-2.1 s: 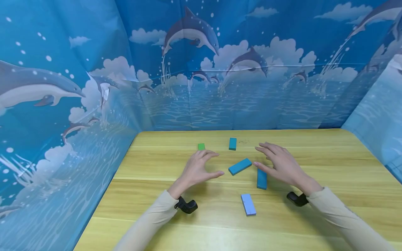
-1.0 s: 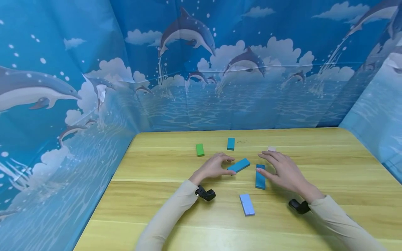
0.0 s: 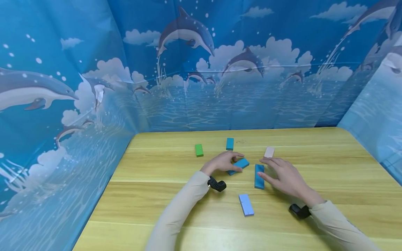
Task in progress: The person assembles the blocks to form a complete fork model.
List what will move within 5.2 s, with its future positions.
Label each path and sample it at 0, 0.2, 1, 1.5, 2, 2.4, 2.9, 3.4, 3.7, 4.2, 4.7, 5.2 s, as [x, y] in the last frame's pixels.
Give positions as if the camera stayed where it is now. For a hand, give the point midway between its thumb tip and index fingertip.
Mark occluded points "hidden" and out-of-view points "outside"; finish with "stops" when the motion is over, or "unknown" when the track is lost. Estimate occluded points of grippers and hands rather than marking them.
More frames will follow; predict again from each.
long blue block: [239, 166] [239, 166] [232, 166] [229, 168] [228, 170] [228, 172] [229, 175] stops
left hand: [250, 163] [250, 163] [240, 166] [234, 168] [234, 169] [235, 172] [235, 175] [235, 177] [235, 176] stops

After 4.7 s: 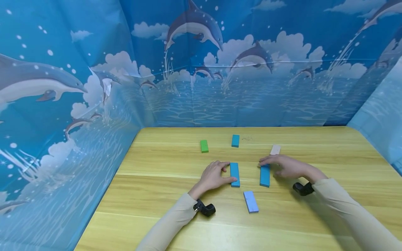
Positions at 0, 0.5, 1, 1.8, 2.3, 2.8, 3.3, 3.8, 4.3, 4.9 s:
long blue block: [265, 174] [266, 175] [267, 176] [268, 179] [266, 178] [256, 163] [246, 158] [238, 158] [235, 159] [233, 160]
right hand: [273, 170] [271, 173] [273, 175] [278, 176] [278, 178] [268, 166] [258, 160] [249, 160] [247, 161] [245, 162]

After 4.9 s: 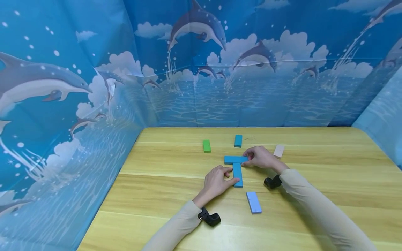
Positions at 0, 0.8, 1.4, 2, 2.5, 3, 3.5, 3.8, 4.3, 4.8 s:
right hand: [248, 161] [249, 162] [249, 162] [255, 159] [260, 175] [259, 191] [261, 198] [259, 197] [261, 201] [258, 202]

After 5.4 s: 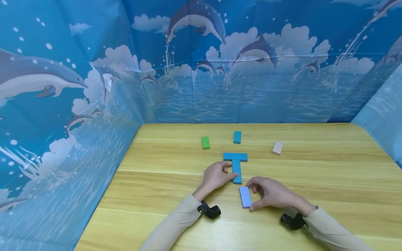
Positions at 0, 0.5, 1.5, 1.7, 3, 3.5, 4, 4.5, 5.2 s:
lavender block: [246, 197] [245, 197] [240, 194] [239, 193] stops
left hand: [241, 169] [241, 169] [241, 169] [241, 169] [241, 169] [241, 169] [241, 169] [240, 167] [244, 178]
right hand: [255, 198] [254, 194] [250, 191] [249, 190] [248, 188] [249, 188] [249, 188] [248, 188] [253, 187]

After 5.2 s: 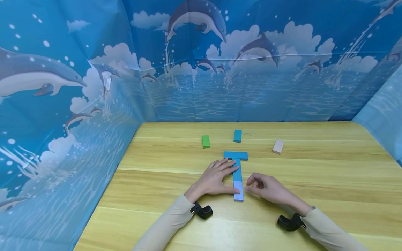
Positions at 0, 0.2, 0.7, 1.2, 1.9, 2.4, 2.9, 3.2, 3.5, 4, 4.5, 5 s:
pale pink block: [278, 146] [278, 146] [278, 146] [278, 146] [278, 146] [278, 146] [278, 147] [278, 147] [277, 147] [273, 150] [267, 147] [259, 144]
right hand: [253, 187] [255, 187] [257, 186] [259, 183] [265, 170] [275, 152] [283, 142] [284, 144] [284, 145] [280, 147] [275, 142] [267, 139]

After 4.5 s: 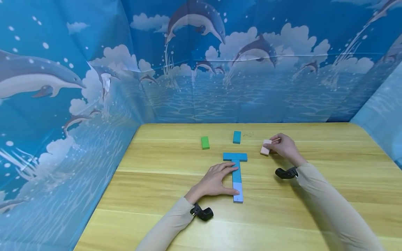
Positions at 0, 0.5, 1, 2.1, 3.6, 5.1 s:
pale pink block: [266, 147] [258, 144] [250, 144] [245, 146] stops
right hand: [274, 143] [266, 139] [258, 140] [252, 141] stops

